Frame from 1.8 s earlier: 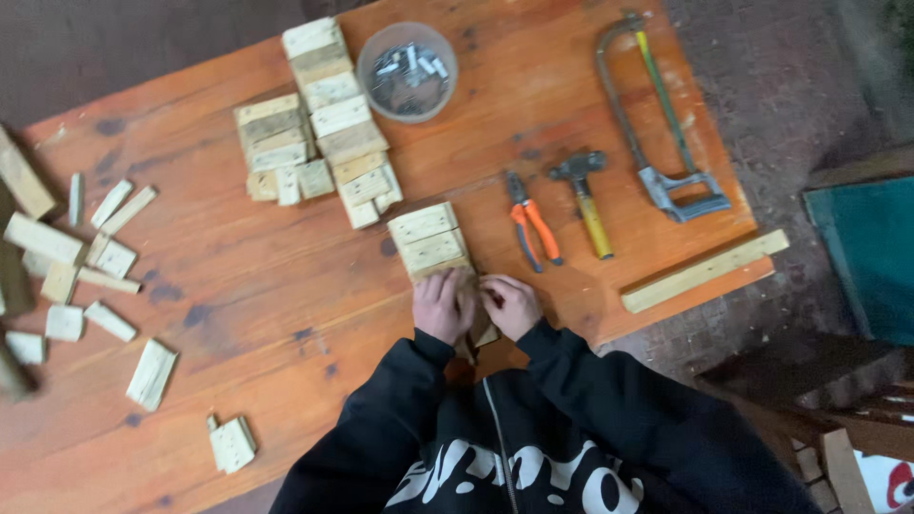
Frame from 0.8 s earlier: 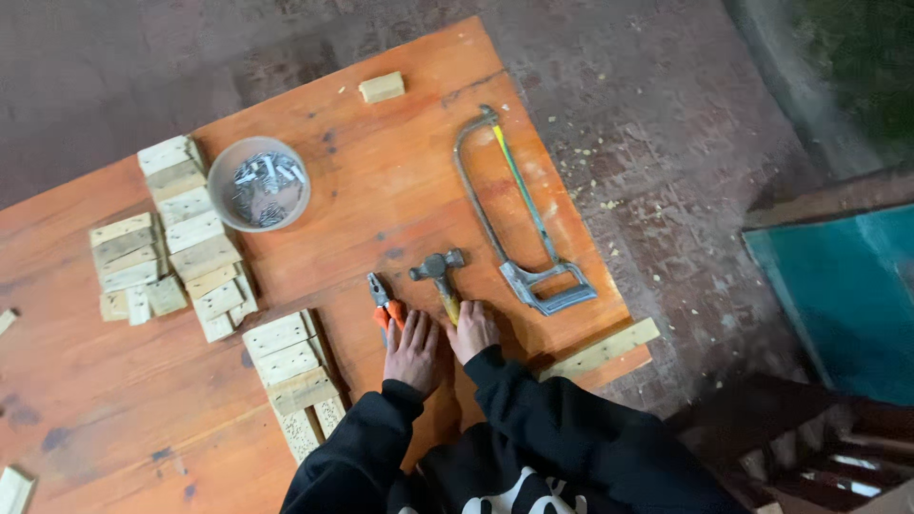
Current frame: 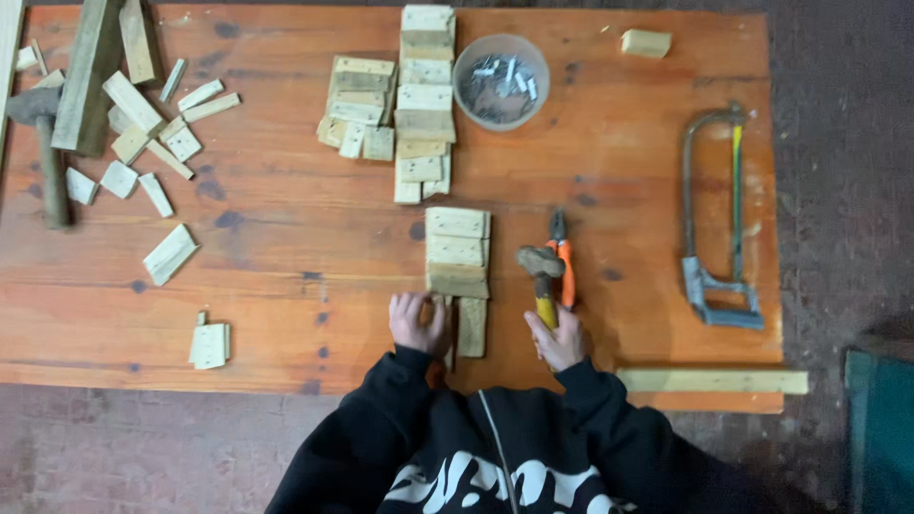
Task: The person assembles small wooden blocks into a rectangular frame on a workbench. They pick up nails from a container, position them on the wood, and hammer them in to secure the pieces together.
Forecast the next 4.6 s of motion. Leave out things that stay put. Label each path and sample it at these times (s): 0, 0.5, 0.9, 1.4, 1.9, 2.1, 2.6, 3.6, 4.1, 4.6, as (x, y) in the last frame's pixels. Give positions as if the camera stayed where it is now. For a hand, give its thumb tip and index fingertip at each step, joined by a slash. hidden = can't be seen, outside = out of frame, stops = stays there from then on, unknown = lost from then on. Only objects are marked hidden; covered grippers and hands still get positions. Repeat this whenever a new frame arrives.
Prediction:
yellow-handled hammer: (543, 284) (456, 302) (443, 299) stops
left hand: (439, 301)/(433, 304) (433, 280)/(432, 276) stops
right hand: (528, 315)/(536, 325) (458, 331)/(469, 341) stops

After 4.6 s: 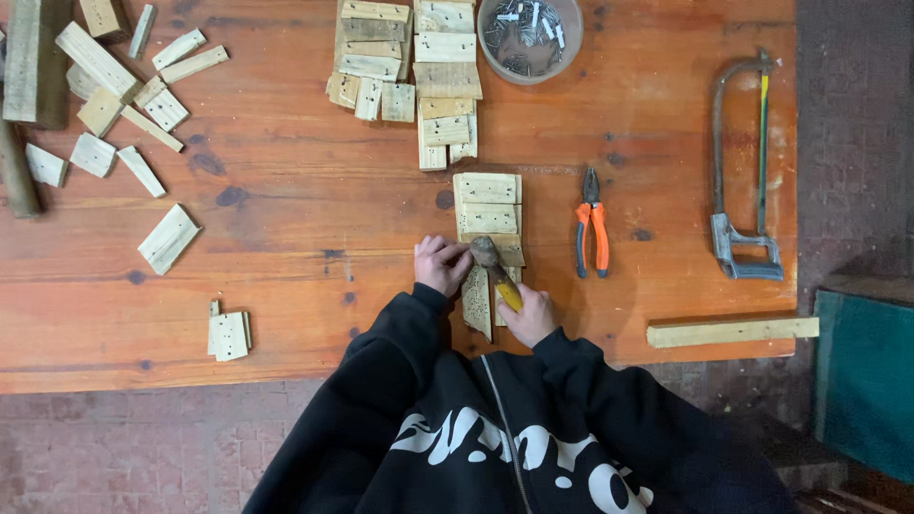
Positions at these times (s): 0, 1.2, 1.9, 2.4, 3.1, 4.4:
yellow-handled hammer: (496, 271) (529, 293) (512, 271) (502, 265) (534, 283) (642, 208)
left hand: (470, 249)/(470, 249) (479, 252)/(477, 254) (475, 253)/(475, 250) (474, 254)/(473, 255) (479, 255)/(478, 251) (601, 285)/(604, 224)
right hand: (502, 302)/(515, 307) (527, 323)/(535, 327) (520, 307)/(527, 311) (515, 299)/(526, 301) (545, 320)/(551, 322) (636, 231)/(662, 214)

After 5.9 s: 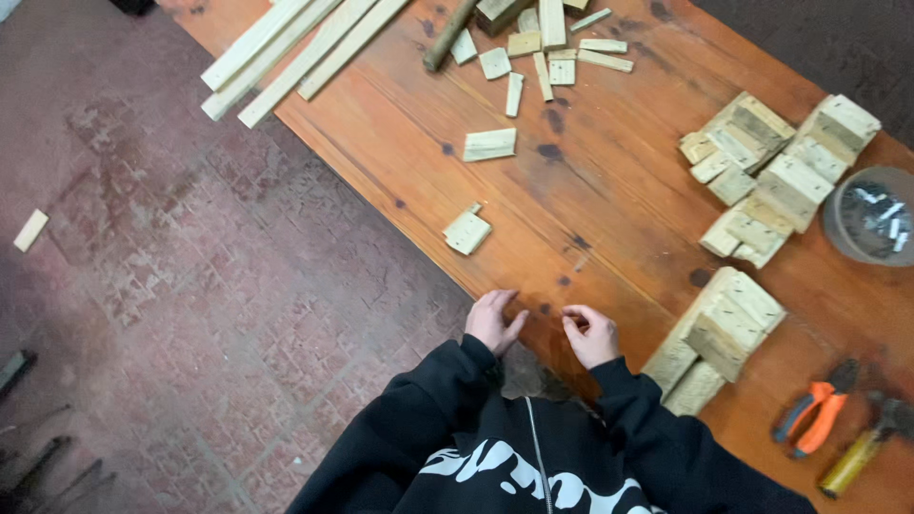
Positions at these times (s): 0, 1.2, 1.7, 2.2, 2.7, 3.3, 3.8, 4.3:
small rectangular wooden block with holes: (467, 233) (497, 270) (505, 253) (495, 248) (531, 287) (623, 338) (683, 376) (689, 372)
left hand: (527, 314)/(519, 292) (478, 274)/(474, 263) (479, 258)/(478, 247) (473, 254)/(468, 238) (513, 282)/(514, 269) (614, 332)/(616, 312) (674, 386)/(678, 353) (686, 380)/(691, 352)
right hand: (566, 320)/(563, 311) (505, 275)/(511, 247) (519, 257)/(522, 236) (511, 252)/(512, 232) (544, 300)/(559, 266) (637, 365)/(672, 338) (706, 406)/(730, 389) (709, 402)/(731, 388)

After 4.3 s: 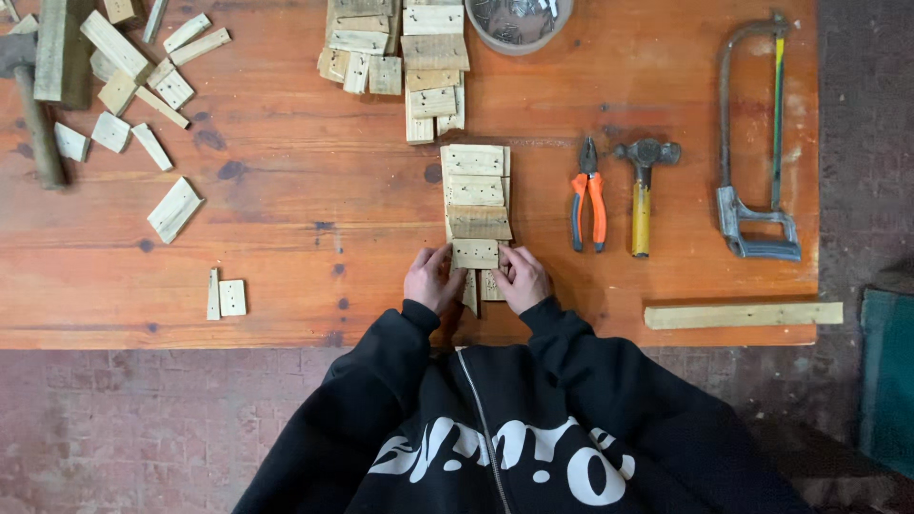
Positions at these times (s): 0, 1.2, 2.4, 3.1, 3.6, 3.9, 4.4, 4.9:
left hand: (464, 271)/(450, 246) (468, 275)/(449, 239) (464, 271)/(450, 237) (455, 249)/(447, 235) (449, 206)/(439, 201) (485, 133)/(480, 112) (523, 84)/(513, 36) (521, 83)/(506, 33)
right hand: (494, 271)/(498, 247) (490, 272)/(505, 245) (495, 268)/(500, 241) (493, 267)/(505, 240) (499, 242)/(503, 223) (509, 160)/(509, 143) (522, 33)/(520, 17) (505, 28)/(499, 26)

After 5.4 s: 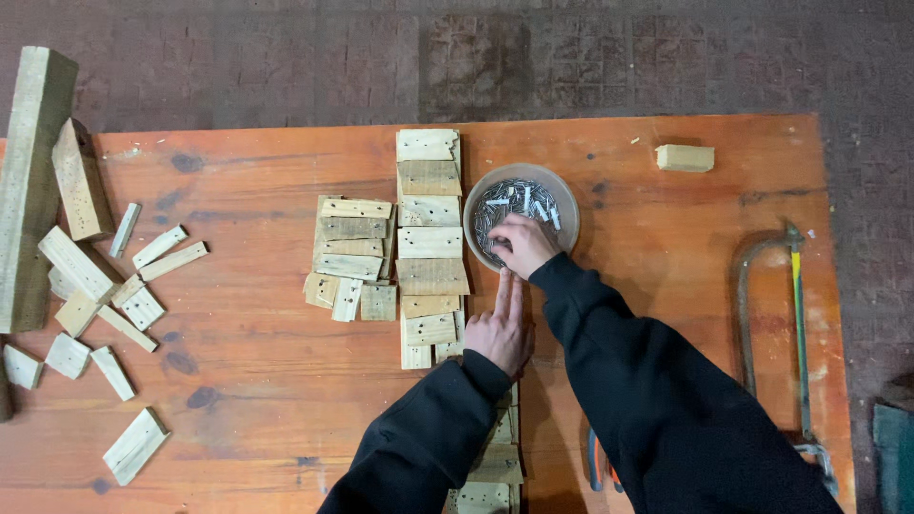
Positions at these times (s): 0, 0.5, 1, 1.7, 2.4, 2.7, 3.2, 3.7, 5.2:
small metal nail: hidden hidden (512, 253) (510, 418) (531, 510) outside outside outside hidden
left hand: (532, 329)/(517, 276) (533, 328)/(518, 275) (534, 328)/(519, 276) (507, 417)/(513, 418) outside outside outside outside outside
right hand: (493, 246)/(490, 239) (502, 246)/(501, 246) (518, 257)/(518, 248) (518, 422)/(516, 414) outside/(536, 511) outside outside outside outside

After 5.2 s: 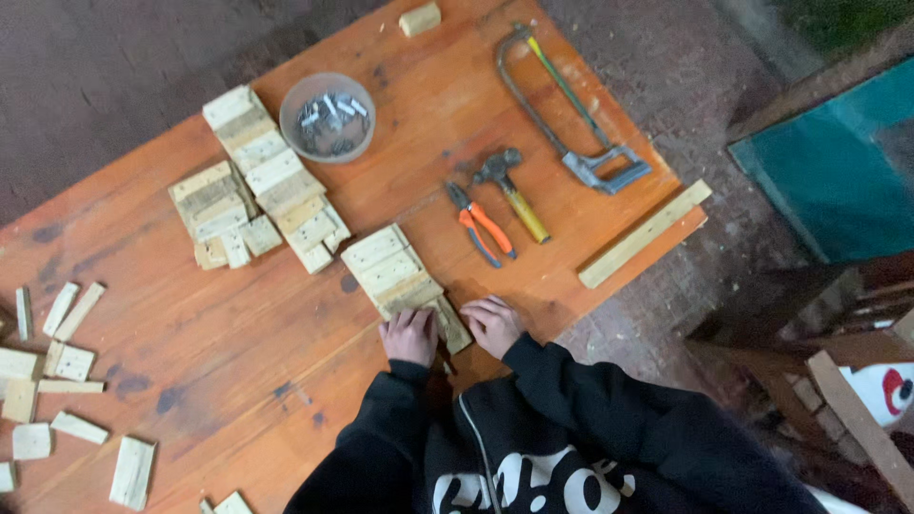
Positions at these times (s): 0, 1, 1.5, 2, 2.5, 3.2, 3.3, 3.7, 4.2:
yellow-handled hammer: (513, 193) (501, 197) (500, 192) (504, 218) (471, 304) (471, 303) (470, 304) (469, 304) (464, 310)
left hand: (434, 316)/(431, 313) (528, 237)/(512, 209) (515, 247)/(505, 220) (538, 284)/(526, 285) (429, 331)/(422, 326) (429, 322)/(430, 324) (430, 321)/(428, 323) (429, 322)/(428, 323) (437, 324)/(422, 314)
right hand: (469, 314)/(460, 313) (513, 223)/(523, 190) (521, 205)/(526, 192) (513, 253)/(521, 253) (473, 340)/(481, 339) (482, 341)/(486, 333) stops

